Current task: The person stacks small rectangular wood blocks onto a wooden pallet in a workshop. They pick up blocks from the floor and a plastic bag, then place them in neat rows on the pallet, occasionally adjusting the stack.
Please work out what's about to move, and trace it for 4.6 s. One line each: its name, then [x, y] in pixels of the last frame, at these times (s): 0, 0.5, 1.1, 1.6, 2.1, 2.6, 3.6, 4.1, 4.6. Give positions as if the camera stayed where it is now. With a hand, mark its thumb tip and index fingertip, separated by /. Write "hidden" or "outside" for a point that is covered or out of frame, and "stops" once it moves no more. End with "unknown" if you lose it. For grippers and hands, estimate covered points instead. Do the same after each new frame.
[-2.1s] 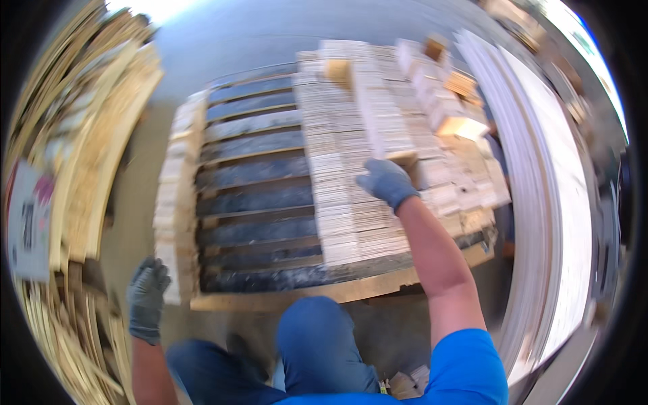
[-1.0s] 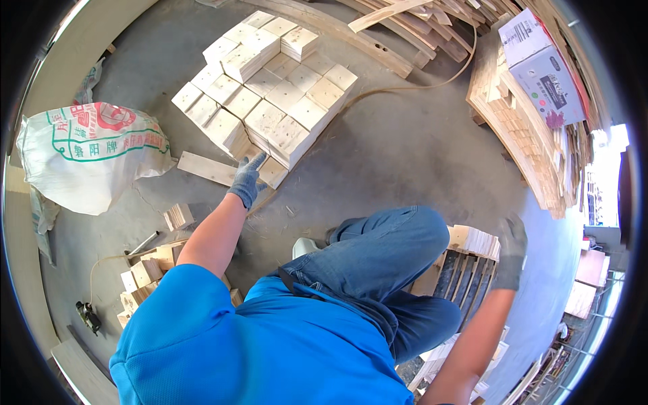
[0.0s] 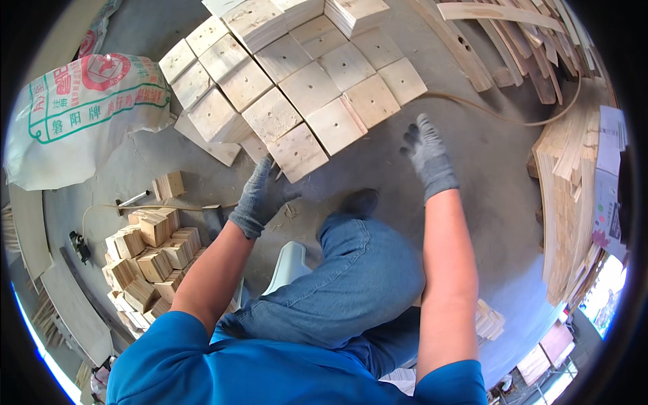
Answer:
layered wood block: [298, 153] [304, 149] [315, 151] [309, 154] [323, 200] [504, 282] outside [404, 402] [440, 378]
left hand: [259, 155]/[286, 150] [276, 139]/[293, 130] [286, 141]/[301, 128] [280, 145]/[301, 138] [295, 179]/[320, 174] [474, 275]/[500, 265] [400, 396]/[426, 393] [388, 394]/[418, 393] [437, 378]/[447, 367]
right hand: [423, 117]/[417, 120] [425, 142]/[424, 137] [450, 242]/[444, 241] [455, 253]/[456, 251] [425, 278]/[462, 231] [495, 303]/[514, 258] outside/[407, 398] outside/[400, 389] [421, 387]/[416, 388]

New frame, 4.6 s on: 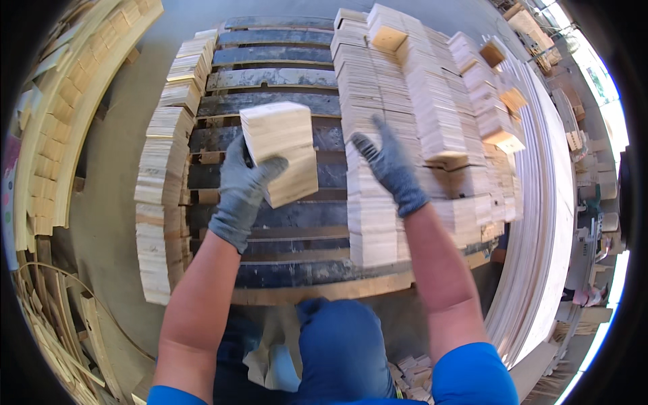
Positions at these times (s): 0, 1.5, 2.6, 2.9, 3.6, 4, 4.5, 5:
layered wood block: [280, 152] [317, 45] hidden hidden hidden hidden [319, 30] [319, 30]
left hand: [286, 160]/[265, 131] [316, 17]/[308, 26] [306, 34]/[305, 29] [264, 170]/[262, 157] [105, 285]/[96, 265] outside outside/[207, 404] outside

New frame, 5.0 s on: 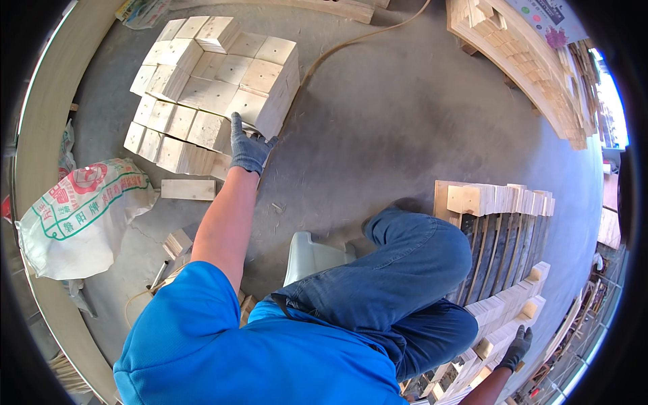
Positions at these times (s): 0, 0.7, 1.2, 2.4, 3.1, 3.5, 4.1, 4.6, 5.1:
layered wood block: [250, 109] [250, 109] [250, 109] [239, 115] [235, 104] [325, 127] [539, 238] [538, 290] [524, 319]
left hand: [233, 115]/[249, 121] [311, 138]/[315, 107] [294, 102]/[300, 73] [261, 133]/[266, 124] [254, 127]/[264, 116] [321, 135]/[345, 99] [544, 224]/[542, 213] [541, 279]/[537, 277] [527, 319]/[527, 297]
right hand: [522, 327]/[529, 327] [513, 282]/[521, 278] [498, 298]/[504, 296] [487, 295]/[492, 293] [483, 299]/[488, 299] [491, 308]/[496, 308] [498, 312]/[504, 318] [500, 308]/[503, 310] [501, 308]/[506, 309]

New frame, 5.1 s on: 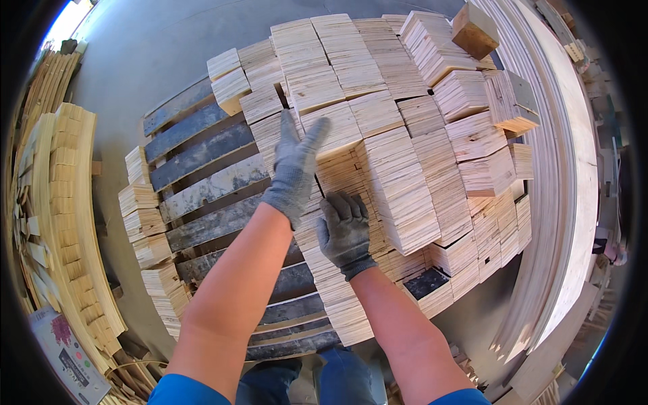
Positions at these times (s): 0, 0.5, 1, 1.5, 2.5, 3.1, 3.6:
bundle of layered wood blocks: [294, 401] [294, 401] [294, 401] [294, 401] [266, 383] [302, 389] [325, 366]
left hand: [329, 121]/[284, 114] [333, 197]/[272, 154] outside outside outside outside outside/[261, 392]
right hand: [324, 220]/[324, 202] [335, 214]/[336, 195] [369, 145]/[372, 128] [222, 381]/[208, 369] outside outside/[240, 402] [317, 388]/[314, 367]

